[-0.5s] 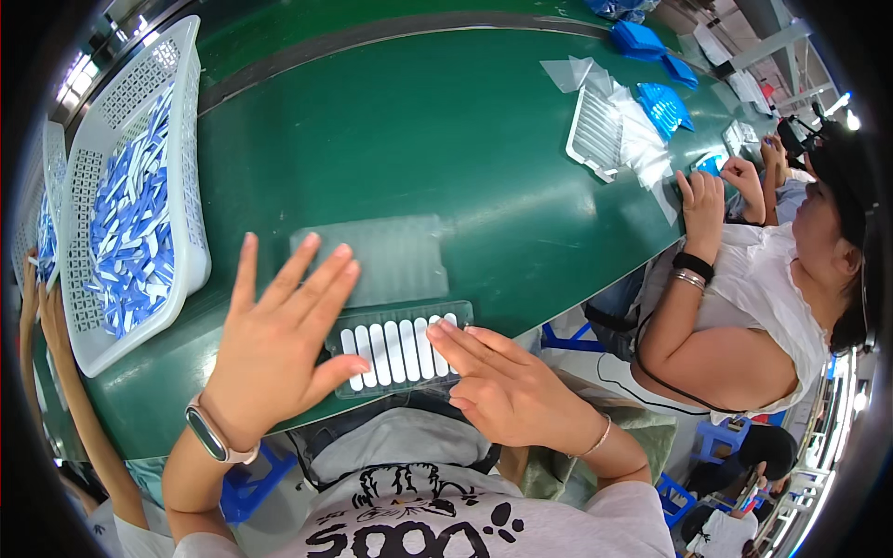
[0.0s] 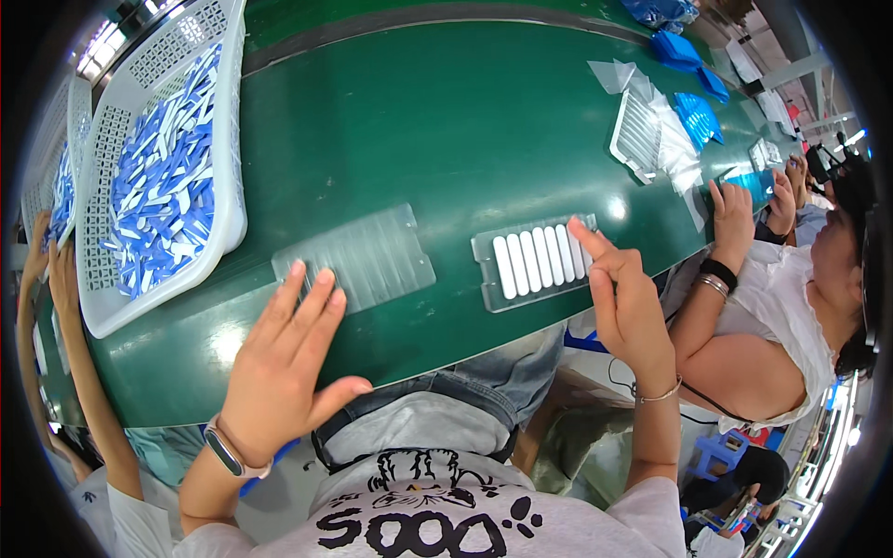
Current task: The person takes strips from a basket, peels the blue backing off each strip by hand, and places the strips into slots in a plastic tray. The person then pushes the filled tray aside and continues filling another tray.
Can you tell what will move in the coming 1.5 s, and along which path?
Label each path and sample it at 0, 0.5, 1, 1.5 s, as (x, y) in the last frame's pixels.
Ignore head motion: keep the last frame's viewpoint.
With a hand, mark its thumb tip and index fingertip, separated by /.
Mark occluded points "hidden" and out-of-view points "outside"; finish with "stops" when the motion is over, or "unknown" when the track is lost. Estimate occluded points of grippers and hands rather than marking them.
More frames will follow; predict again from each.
empty clear plastic tray: (354, 264) (415, 321) (403, 314) (403, 314)
blue and white strip: hidden (618, 308) (501, 359) (483, 357)
left hand: (365, 383)/(336, 298) (416, 382)/(409, 337) (458, 380)/(471, 366) (446, 365)/(448, 355)
right hand: (595, 270)/(596, 268) (583, 331)/(595, 336) (540, 353)/(535, 361) (516, 366)/(516, 351)

